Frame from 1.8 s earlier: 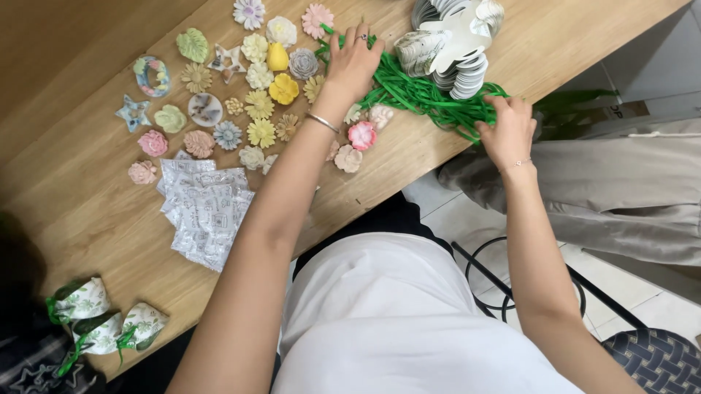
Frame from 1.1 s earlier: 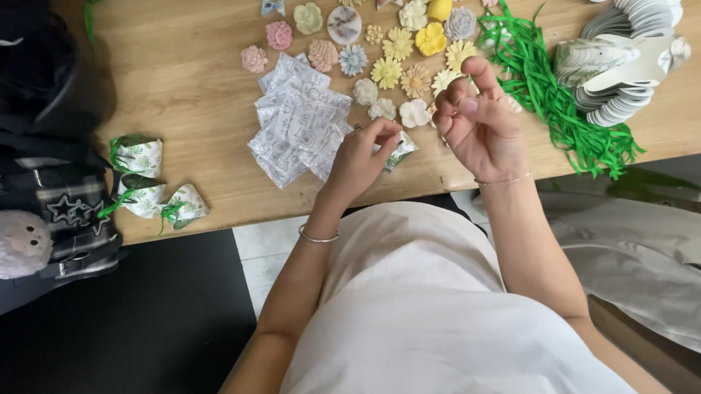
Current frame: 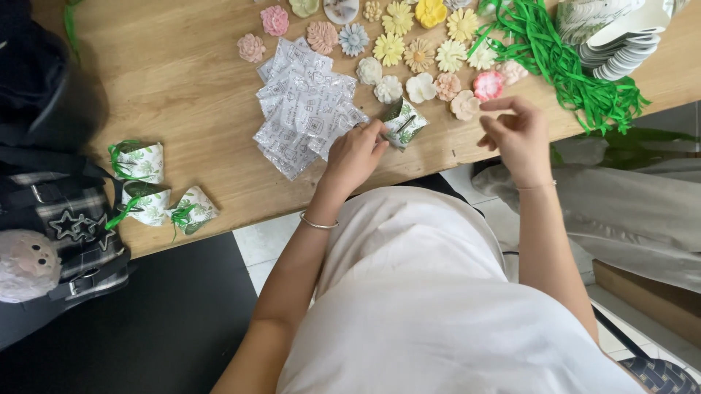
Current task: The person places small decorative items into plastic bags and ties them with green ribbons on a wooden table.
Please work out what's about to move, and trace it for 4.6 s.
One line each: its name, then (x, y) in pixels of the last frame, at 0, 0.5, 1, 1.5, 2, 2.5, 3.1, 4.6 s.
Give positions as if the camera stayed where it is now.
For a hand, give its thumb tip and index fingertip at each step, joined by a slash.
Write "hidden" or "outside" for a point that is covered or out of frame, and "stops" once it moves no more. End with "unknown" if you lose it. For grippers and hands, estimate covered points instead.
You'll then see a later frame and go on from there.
leaf-print paper gift box: (403, 123) (403, 126) (399, 127) (384, 133) (399, 123) (406, 132) (405, 140) (387, 142)
printed clear plastic bag: hidden hidden hidden hidden hidden (393, 123) (398, 128) (393, 103)
small white figurine: hidden hidden hidden hidden hidden (394, 124) (402, 125) (399, 105)
left hand: (385, 143)/(383, 133) (400, 134)/(393, 131) (399, 134)/(389, 122) (383, 152)/(378, 122) (396, 131)/(388, 114) (396, 142)/(371, 110) (389, 134)/(382, 132) (365, 86)/(354, 58)
right hand: (483, 120)/(482, 111) (409, 117)/(418, 118) (417, 128)/(410, 121) (391, 129)/(401, 110) (416, 124)/(417, 113) (438, 124)/(434, 109) (408, 132)/(422, 116) (416, 119)/(416, 73)

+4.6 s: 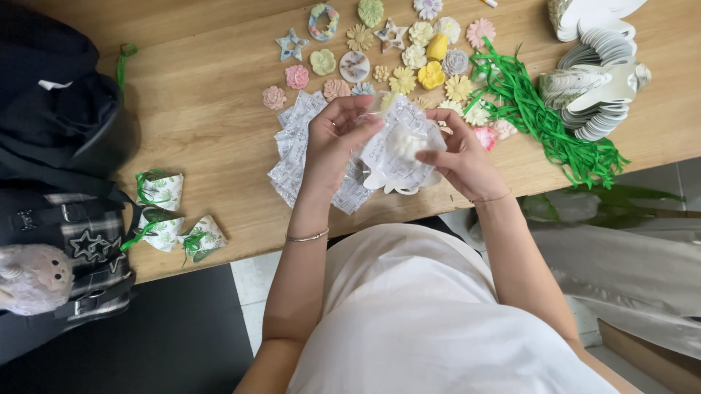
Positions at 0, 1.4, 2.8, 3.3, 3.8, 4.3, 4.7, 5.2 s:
printed clear plastic bag: (401, 142) (391, 131) (260, 142) (262, 146) (244, 147) (308, 138) (350, 139) (379, 157)
small white figurine: (406, 144) (390, 135) (420, 81) (417, 83) (360, 133) stops
left hand: (378, 125)/(370, 101) (371, 130)/(367, 126) (242, 147)/(234, 143) (245, 150)/(237, 145) (244, 171)/(248, 159) (288, 155)/(300, 151) (335, 174)/(338, 153) (372, 123)/(367, 127)
right hand: (421, 157)/(423, 118) (416, 138)/(405, 118) (431, 91)/(419, 74) (440, 82)/(410, 81) (359, 148)/(365, 130) (370, 97)/(355, 95) (387, 114)/(390, 112) (404, 116)/(405, 99)

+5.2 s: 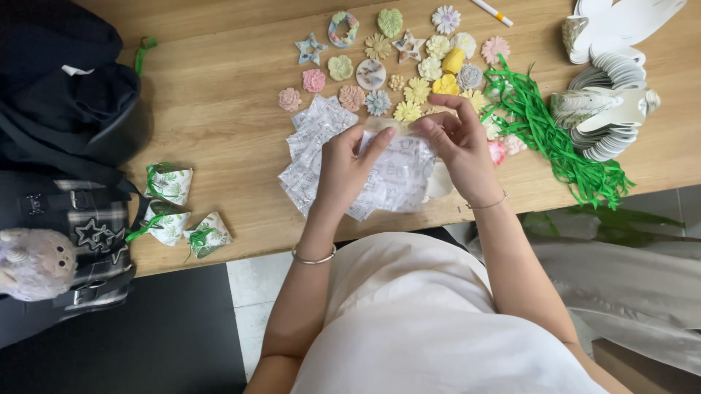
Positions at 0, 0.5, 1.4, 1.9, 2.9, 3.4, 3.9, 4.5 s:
leaf-print paper gift box: (438, 181) (438, 181) (438, 181) (438, 181) (424, 167) (520, 125) outside outside
printed clear plastic bag: (394, 166) (405, 152) (398, 145) (384, 149) (353, 179) (361, 183) stops
left hand: (391, 133)/(384, 137) (384, 127)/(382, 139) (371, 113)/(374, 120) (328, 111)/(340, 113) (370, 176)/(360, 148) (353, 155)/(347, 142) (636, 132)/(655, 122) (595, 111)/(607, 102)
right hand: (422, 128)/(424, 112) (439, 118)/(430, 142) (436, 122)/(451, 97) (413, 131)/(418, 135) (419, 208)/(411, 183) (515, 192)/(503, 165) outside (635, 152)/(636, 129)

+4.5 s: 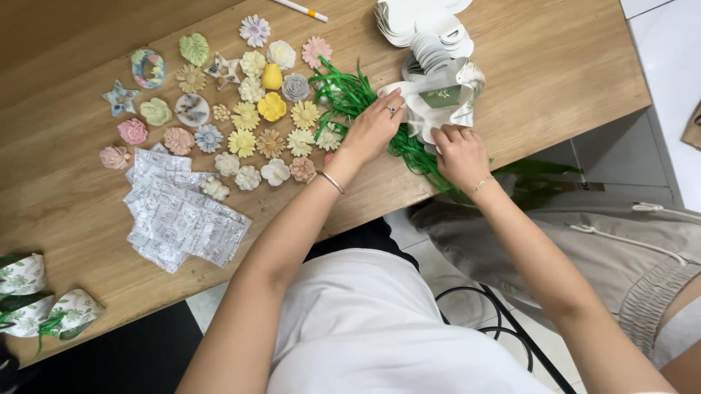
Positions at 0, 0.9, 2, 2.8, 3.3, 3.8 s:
leaf-print paper gift box: (436, 101) (430, 116) hidden hidden hidden hidden
leaf-print paper gift box: (72, 314) (72, 314) (109, 287) (128, 276) (105, 268) (119, 254)
green ribbon: (50, 325) (50, 325) (97, 298) (98, 244) (101, 247) (128, 236)
left hand: (391, 122)/(400, 110) (274, 240)/(273, 227) (66, 338)/(31, 320) (55, 304)/(61, 284) (60, 307)/(11, 297) (89, 290)/(40, 285)
right hand: (442, 152)/(433, 130) (436, 143)/(447, 97) (72, 316)/(56, 308) (25, 243)/(30, 226) (44, 286)/(59, 271) (88, 259)/(100, 253)

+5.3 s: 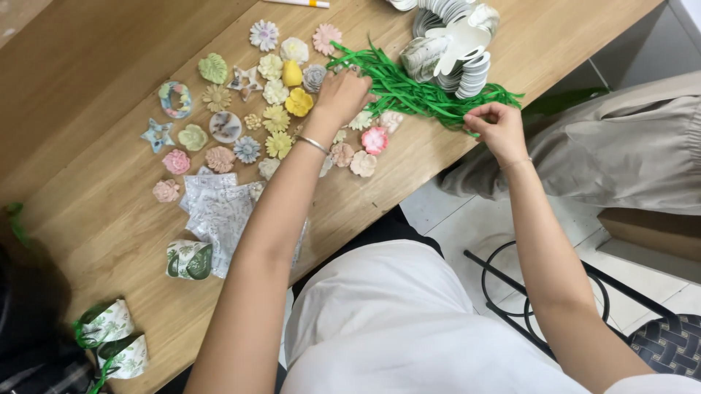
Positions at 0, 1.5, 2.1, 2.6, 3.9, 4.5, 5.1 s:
leaf-print paper gift box: (189, 259) (184, 269) (172, 287) (177, 289) (200, 268) (181, 266) (170, 259)
left hand: (373, 100)/(363, 91) (178, 273)/(186, 274) (167, 280)/(179, 285) (199, 280)/(182, 271) (216, 267)/(184, 260) (194, 256)/(185, 249) (218, 243)/(169, 241)
right hand: (464, 120)/(468, 119) (191, 244)/(194, 240) (182, 290)/(172, 265) (184, 278)/(179, 260) (231, 229)/(220, 223) (195, 272)/(179, 268) (238, 257)/(229, 256)

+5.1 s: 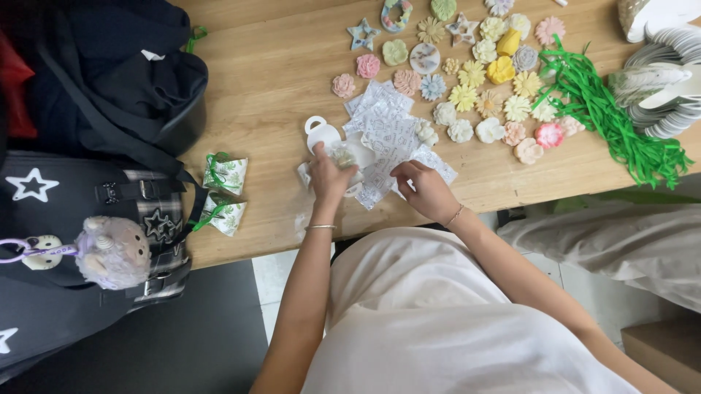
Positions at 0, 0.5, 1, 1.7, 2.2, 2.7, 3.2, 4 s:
leaf-print paper gift box: (325, 153) (350, 168) stops
printed clear plastic bag: (344, 160) (396, 129) (458, 141) (475, 123) (455, 106) (470, 103) (415, 101) (404, 142)
pale green daisy ornament: (343, 160) (397, 130) (460, 139) (462, 127) (450, 107) (464, 103) (494, 84) (484, 70)
left hand: (356, 164)/(320, 139) (401, 138)/(379, 114) (469, 151)/(459, 111) (461, 115)/(460, 115) (450, 95)/(435, 90) (467, 88)/(453, 70) (384, 93)/(371, 93) (378, 130)/(366, 125)
right hand: (400, 182)/(393, 176) (445, 138)/(428, 129) (484, 140)/(455, 124) (497, 136)/(478, 106) (509, 105)/(510, 108) (487, 108)/(464, 89) (526, 79)/(492, 67) (525, 60)/(462, 71)

